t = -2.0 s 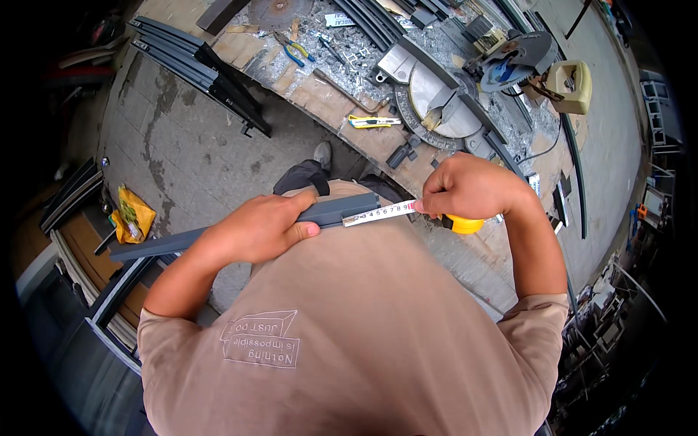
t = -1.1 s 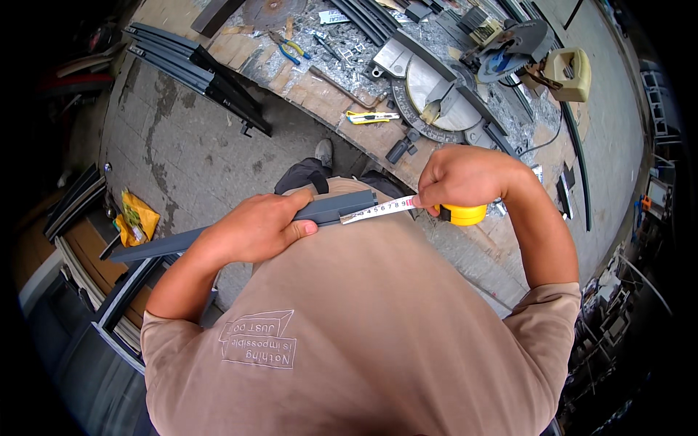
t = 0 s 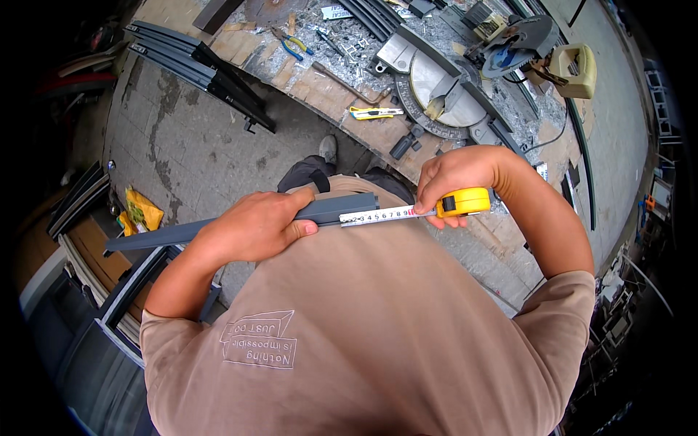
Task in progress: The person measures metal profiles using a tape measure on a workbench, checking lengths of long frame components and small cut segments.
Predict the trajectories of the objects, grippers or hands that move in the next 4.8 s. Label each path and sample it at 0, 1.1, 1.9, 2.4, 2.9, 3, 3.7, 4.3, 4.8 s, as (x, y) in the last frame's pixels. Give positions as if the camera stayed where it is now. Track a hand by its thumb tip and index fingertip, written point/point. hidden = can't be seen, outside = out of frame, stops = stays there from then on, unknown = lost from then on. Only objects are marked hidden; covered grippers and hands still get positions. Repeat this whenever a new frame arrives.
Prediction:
long gray metal profile: (324, 210) (324, 208) (324, 207) (324, 204) (325, 192) (325, 192) (307, 145) (332, 191) (333, 189)
yellow tape measure: (464, 202) (465, 197) (467, 193) (467, 194) (430, 195) (420, 211) (419, 208) (416, 223) (417, 228)
left hand: (315, 227)/(301, 209) (317, 224)/(300, 206) (319, 223)/(301, 205) (319, 218)/(298, 205) (320, 203)/(304, 201) (321, 203)/(305, 202) (304, 158)/(286, 171) (324, 198)/(312, 207) (329, 193)/(311, 206)
right hand: (417, 214)/(438, 228) (419, 210)/(440, 223) (420, 206)/(442, 220) (421, 205)/(443, 218) (399, 164)/(402, 190) (396, 173)/(393, 197) (411, 167)/(397, 188) (405, 185)/(393, 207) (410, 188)/(396, 207)

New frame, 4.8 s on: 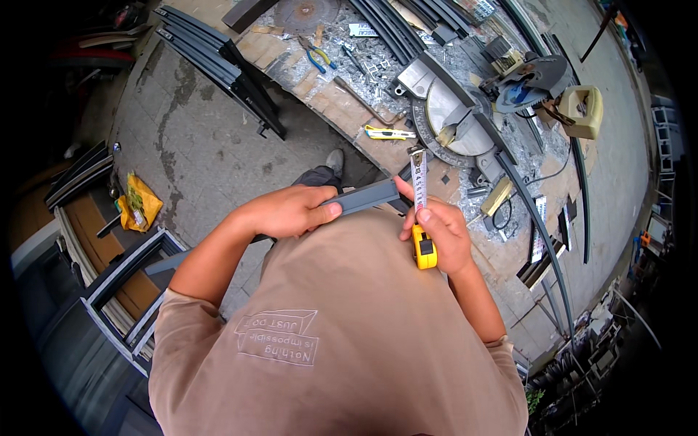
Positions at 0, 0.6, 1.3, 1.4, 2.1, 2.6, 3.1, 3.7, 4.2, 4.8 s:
long gray metal profile: (348, 203) (349, 203) (350, 204) (348, 206) (343, 215) (340, 218) (340, 218) (340, 216) (341, 214) (342, 210)
yellow tape measure: (424, 247) (425, 248) (433, 242) (442, 237) (471, 234) (470, 226) (471, 225) (471, 223) (473, 220) (446, 260)
left hand: (344, 207)/(324, 217) (344, 209)/(327, 214) (345, 211)/(330, 216) (341, 214)/(329, 219) (339, 221)/(320, 225) (338, 225)/(315, 224) (336, 225)/(314, 222) (336, 223)/(313, 220) (335, 221)/(320, 218) (337, 216)/(317, 215)
right hand: (422, 210)/(406, 227) (418, 212)/(406, 230) (424, 207)/(416, 223) (429, 205)/(425, 220) (431, 224)/(446, 238) (427, 226)/(446, 240) (428, 225)/(448, 240) (430, 224)/(450, 238) (432, 221)/(452, 237) (415, 232)/(435, 236)

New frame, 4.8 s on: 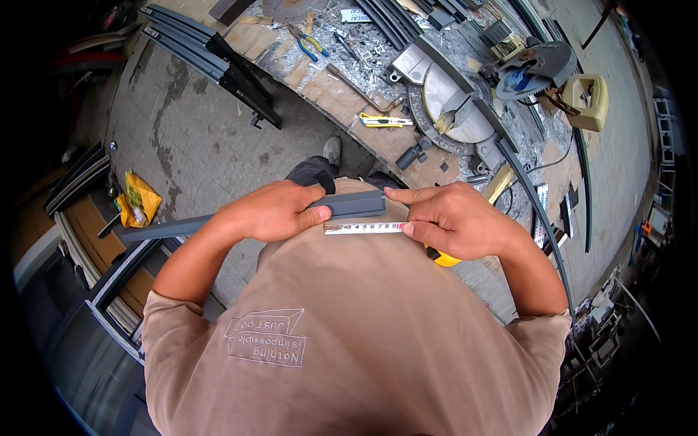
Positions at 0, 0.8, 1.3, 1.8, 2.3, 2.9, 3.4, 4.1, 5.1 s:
yellow tape measure: (443, 257) (424, 272) (435, 264) (483, 233) (475, 225) (476, 215) stops
right hand: (411, 228)/(431, 232) (403, 240)/(412, 247) (411, 234)/(422, 243) (444, 217)/(459, 229) (432, 216)/(454, 229) (434, 221)/(453, 235) stops

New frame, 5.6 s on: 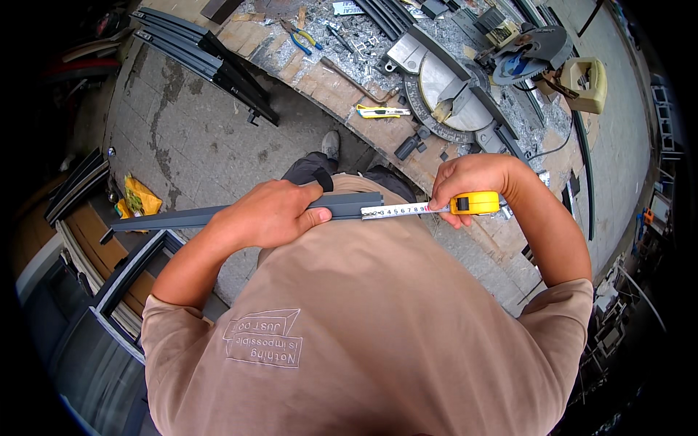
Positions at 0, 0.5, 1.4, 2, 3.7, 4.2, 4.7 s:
yellow tape measure: (476, 203) (469, 207) (423, 259) (469, 236) (485, 213) stops
left hand: (326, 214)/(315, 202) (328, 207)/(311, 207) (336, 204)/(316, 202) (338, 207)/(320, 206) (341, 221)/(326, 209) stops
right hand: (432, 209)/(451, 224) (434, 179)/(437, 209) (410, 231)/(414, 238) (441, 206)/(441, 219) (445, 216)/(464, 230) stops

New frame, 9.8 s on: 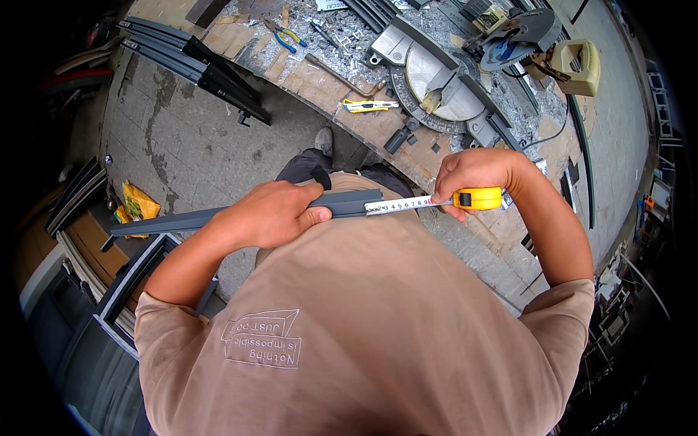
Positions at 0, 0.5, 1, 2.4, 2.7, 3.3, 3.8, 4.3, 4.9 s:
long gray metal profile: (335, 205) (334, 200) (346, 181) (415, 199) (415, 190) (412, 180) (406, 199) (401, 208) (401, 209)
yellow tape measure: (478, 198) (476, 206) (432, 239) (470, 268) (469, 262) (487, 231) (500, 232) stops
left hand: (331, 214)/(318, 197) (329, 206)/(309, 205) (339, 185)/(322, 201) (416, 208)/(386, 213) (416, 199)/(385, 202) (413, 186)/(384, 190) (405, 200)/(372, 213) (400, 208)/(366, 220) (400, 211)/(366, 223)
right hand: (436, 203)/(456, 218) (441, 185)/(447, 210) (421, 208)/(416, 222) (463, 243)/(458, 239) (463, 235)/(456, 229) (491, 199)/(477, 210) (486, 209)/(487, 210) (477, 211)/(479, 212) (477, 215)/(482, 212)

